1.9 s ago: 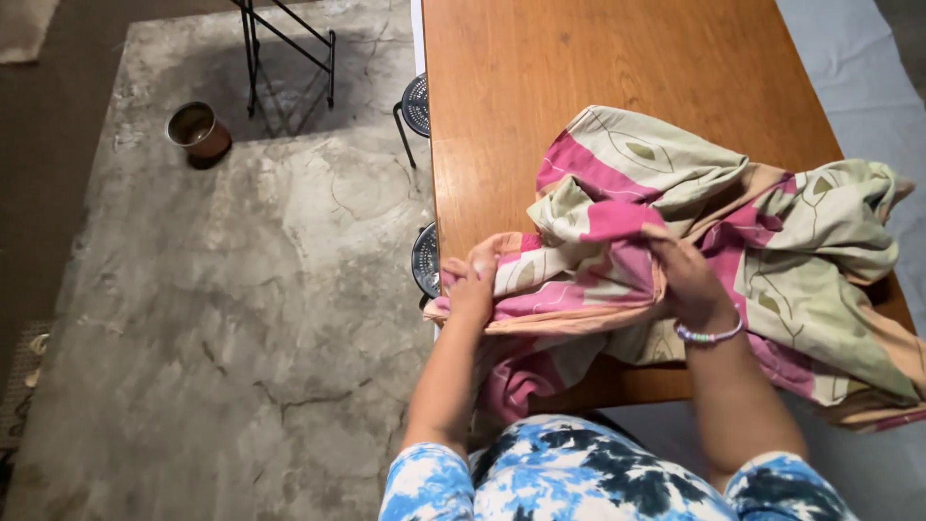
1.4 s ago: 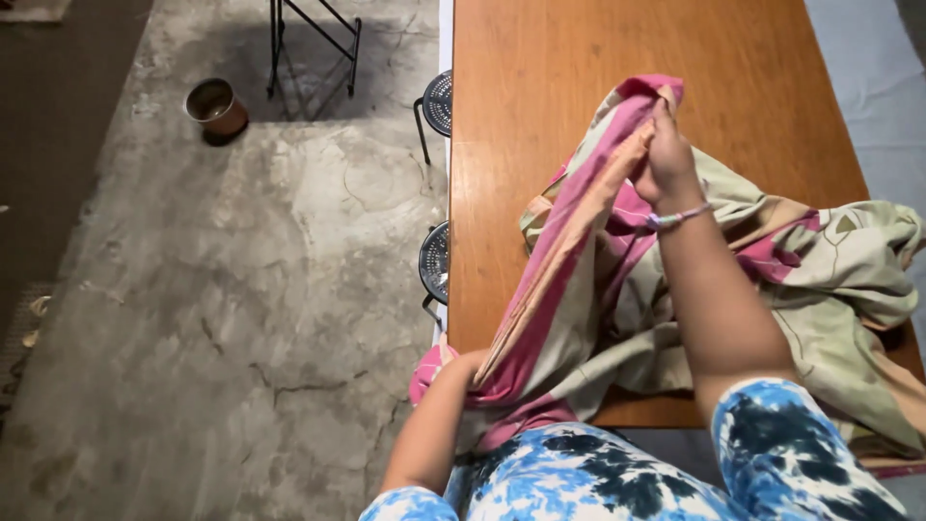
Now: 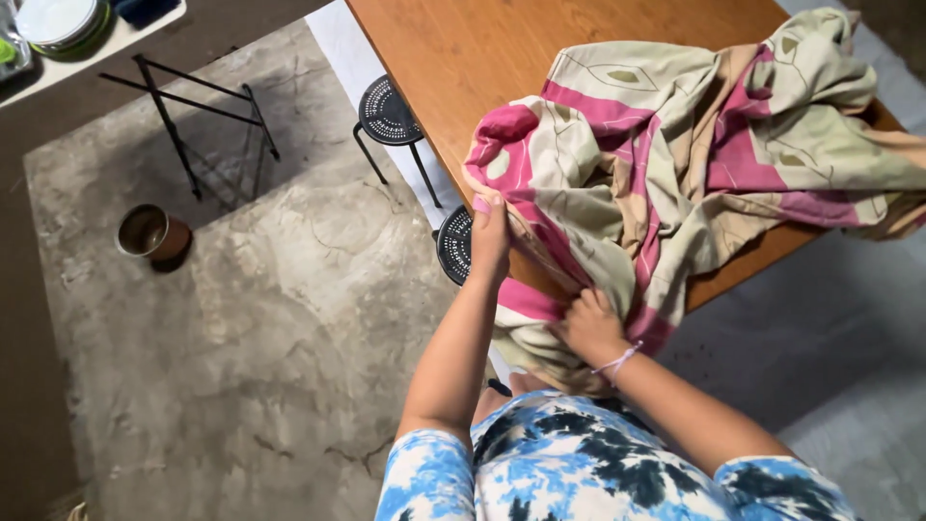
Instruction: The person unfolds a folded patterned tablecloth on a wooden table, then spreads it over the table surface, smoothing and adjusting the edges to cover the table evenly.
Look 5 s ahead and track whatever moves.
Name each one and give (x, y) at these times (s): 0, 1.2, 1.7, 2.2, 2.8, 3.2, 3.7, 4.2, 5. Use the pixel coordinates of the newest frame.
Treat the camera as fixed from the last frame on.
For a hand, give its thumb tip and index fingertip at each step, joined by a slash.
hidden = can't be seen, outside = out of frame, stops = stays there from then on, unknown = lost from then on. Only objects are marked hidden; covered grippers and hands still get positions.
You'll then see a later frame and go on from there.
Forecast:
pink and green patterned tablecloth: (673, 181) (700, 156) (693, 165) (675, 178) (667, 164) (671, 168) (670, 165) (674, 164) (670, 156)
left hand: (500, 198)/(488, 187) (483, 215)/(470, 233) (522, 231)/(520, 217) (435, 146)/(435, 138) (519, 219)/(517, 172) (523, 231)/(533, 211) (487, 154)/(489, 140) (493, 135)/(481, 109) (516, 171)/(522, 164)
right hand: (549, 324)/(567, 319) (569, 264)/(599, 217) (619, 259)/(619, 249) (774, 331)/(772, 328) (604, 290)/(654, 262) (619, 297)/(638, 283) (733, 294)/(739, 275) (712, 291)/(735, 272) (626, 267)/(682, 223)

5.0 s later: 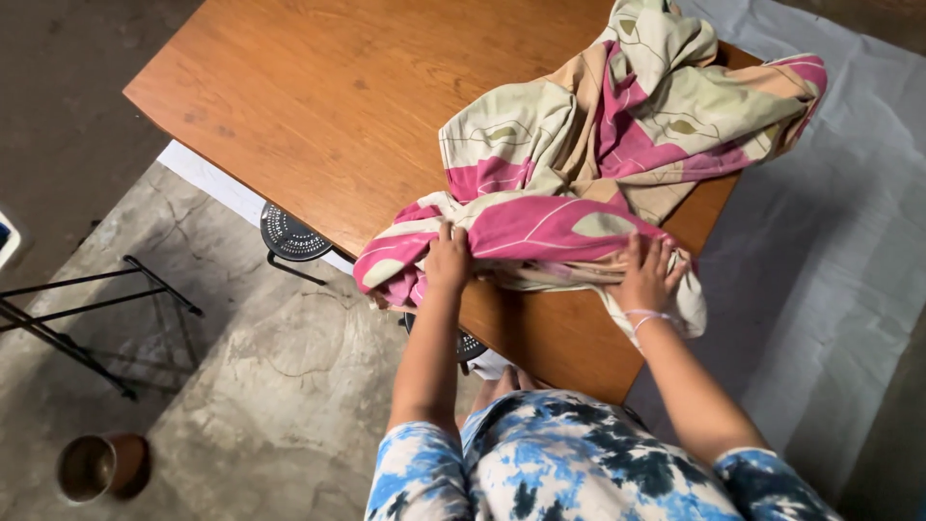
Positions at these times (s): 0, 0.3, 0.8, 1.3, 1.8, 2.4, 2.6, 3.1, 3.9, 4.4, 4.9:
pink and green patterned tablecloth: (593, 174) (591, 171) (602, 178) (603, 204) (591, 210) (592, 211) (595, 204) (605, 199) (575, 173) stops
left hand: (459, 249)/(461, 238) (468, 237)/(457, 220) (419, 188)/(418, 180) (428, 326)/(426, 308) (475, 278)/(472, 263) (517, 350)/(505, 339) (502, 301)/(501, 299) (504, 265)/(510, 260) (380, 219)/(369, 210) (485, 234)/(478, 226) (448, 174)/(441, 168)
right hand: (603, 286)/(634, 228) (652, 264)/(651, 239) (778, 227)/(777, 244) (640, 408)/(648, 394) (627, 288)/(635, 278) (580, 345)/(594, 351) (606, 297)/(603, 312) (614, 254)/(616, 255) (590, 186)/(589, 181) (520, 242)/(518, 246) (604, 215)/(587, 207)

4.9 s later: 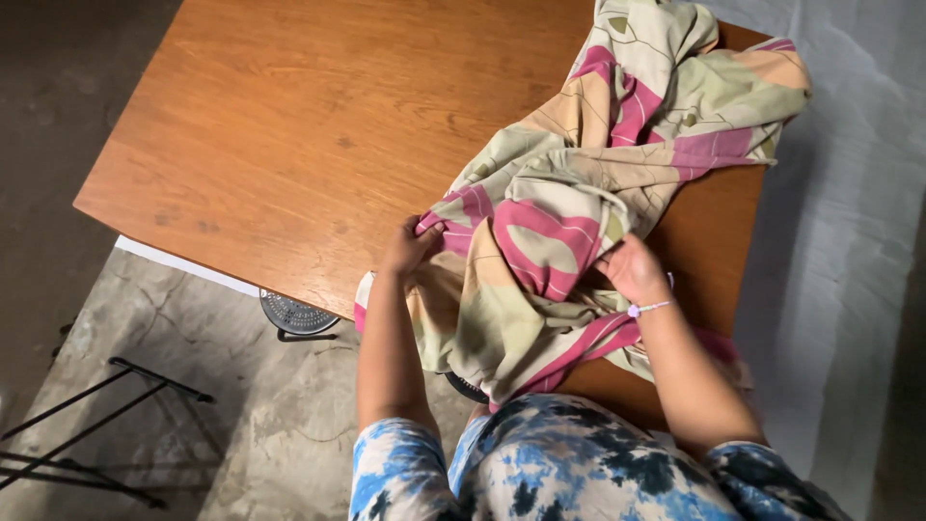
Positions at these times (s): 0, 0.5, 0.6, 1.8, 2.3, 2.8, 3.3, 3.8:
pink and green patterned tablecloth: (586, 195) (579, 192) (575, 190) (579, 211) (586, 212) (587, 201) (566, 206) (572, 212)
left hand: (453, 226)/(441, 218) (467, 225)/(473, 227) (473, 227)/(480, 224) (390, 213)/(380, 175) (469, 237)/(472, 230) (339, 176)/(329, 165) (464, 270)/(459, 260) (546, 345)/(547, 329)
right hand: (619, 230)/(599, 224) (551, 260)/(548, 250) (553, 255)/(550, 245) (714, 240)/(717, 224) (622, 259)/(630, 242) (790, 193)/(793, 187) (658, 269)/(684, 236) (655, 365)/(667, 324)

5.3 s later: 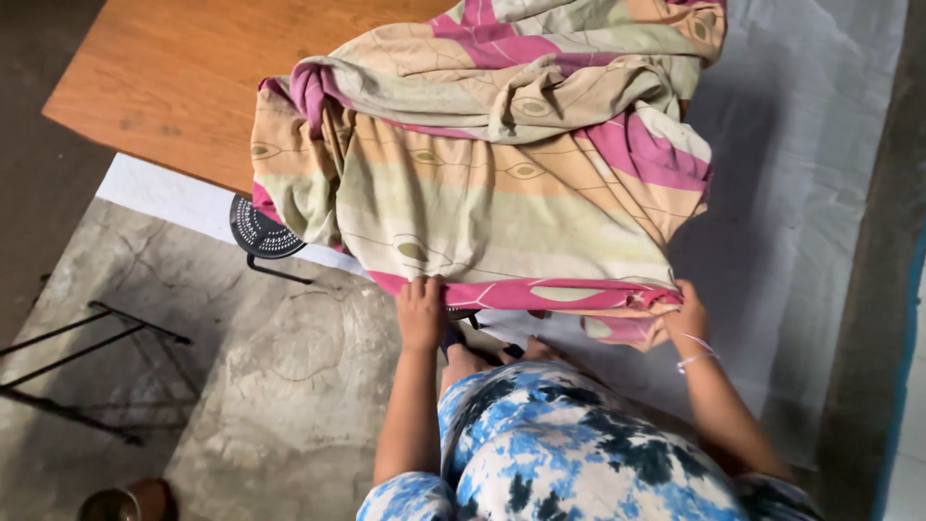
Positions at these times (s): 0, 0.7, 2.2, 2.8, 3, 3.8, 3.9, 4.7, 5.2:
pink and green patterned tablecloth: (506, 145) (490, 139) (418, 86) (296, 85) (252, 87) (257, 127) (264, 127) (182, 43) (180, 14)
left hand: (441, 292)/(439, 280) (383, 323)/(390, 294) (288, 166)/(283, 160) (122, 146)/(123, 140) (50, 134)/(44, 128) (134, 204)/(134, 200) (137, 194)/(136, 192) (60, 97)/(91, 115) (47, 36)/(107, 69)
right hand: (667, 302)/(674, 278) (468, 274)/(469, 254) (346, 115)/(344, 73) outside outside (208, 97)/(202, 72) (211, 108)/(201, 73) outside outside

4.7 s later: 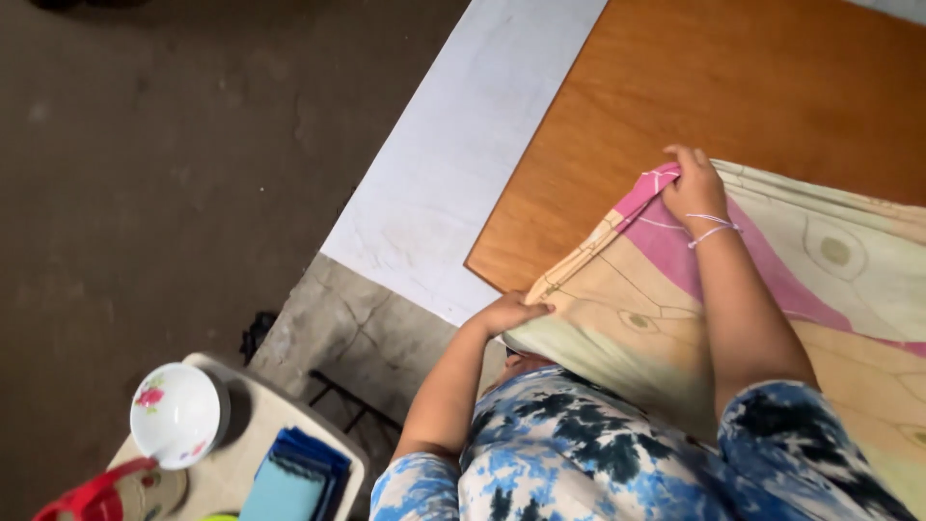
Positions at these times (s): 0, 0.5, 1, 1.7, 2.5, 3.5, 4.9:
pink and green patterned tablecloth: (774, 297) (748, 245) (714, 244) (684, 230) (745, 240) (714, 121) (793, 129)
left hand: (556, 307)/(548, 309) (539, 224)/(548, 242) (530, 226)/(536, 239) (458, 183)/(456, 191) (508, 165)/(516, 170) (596, 35)/(592, 63) outside/(712, 12)
right hand: (669, 177)/(667, 148) (623, 129)/(622, 113) (594, 128)/(595, 115) (461, 236)/(481, 225) (609, 134)/(632, 137) (594, 48)/(598, 38) (711, 31)/(708, 44)

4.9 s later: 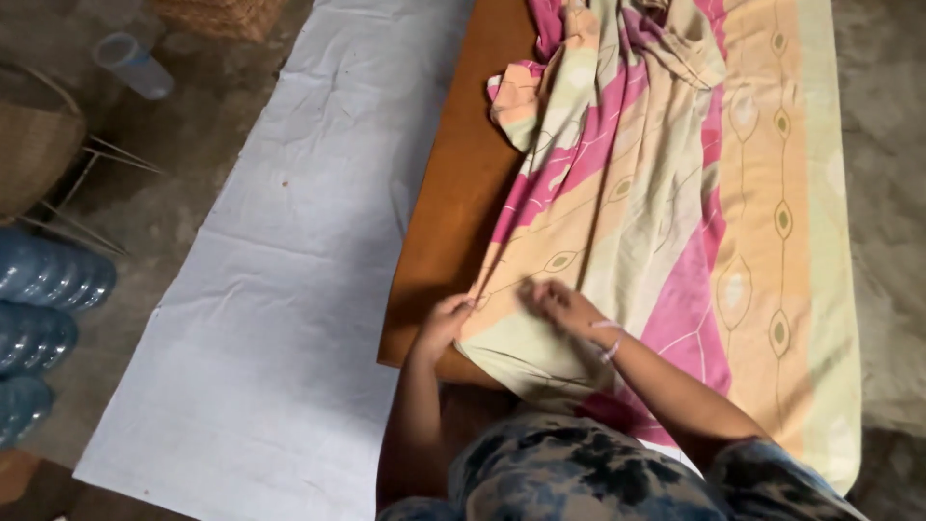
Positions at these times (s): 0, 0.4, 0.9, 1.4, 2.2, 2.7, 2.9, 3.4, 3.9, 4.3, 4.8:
pink and green patterned tablecloth: (666, 217) (635, 213) (645, 242) (644, 229) (628, 206) (591, 177) (584, 179) (571, 183) (566, 219) (548, 237) (551, 266)
left hand: (475, 299)/(478, 296) (491, 345)/(491, 341) (412, 345)/(423, 339) (418, 326)/(429, 322) (428, 258)/(439, 261) (421, 181)/(430, 201) (439, 197)/(447, 195) (362, 135)/(379, 129) (380, 267)/(391, 234) (356, 320)/(361, 323) (342, 373)/(349, 374)
right hand: (534, 297)/(530, 295) (502, 244)/(513, 233) (583, 284)/(611, 273) (498, 248)/(505, 232) (498, 219)/(492, 211) (413, 261)/(400, 248) (400, 264)/(390, 256) (444, 288)/(448, 274) (505, 316)/(513, 316) (477, 342)/(469, 347) (400, 412)/(405, 407)

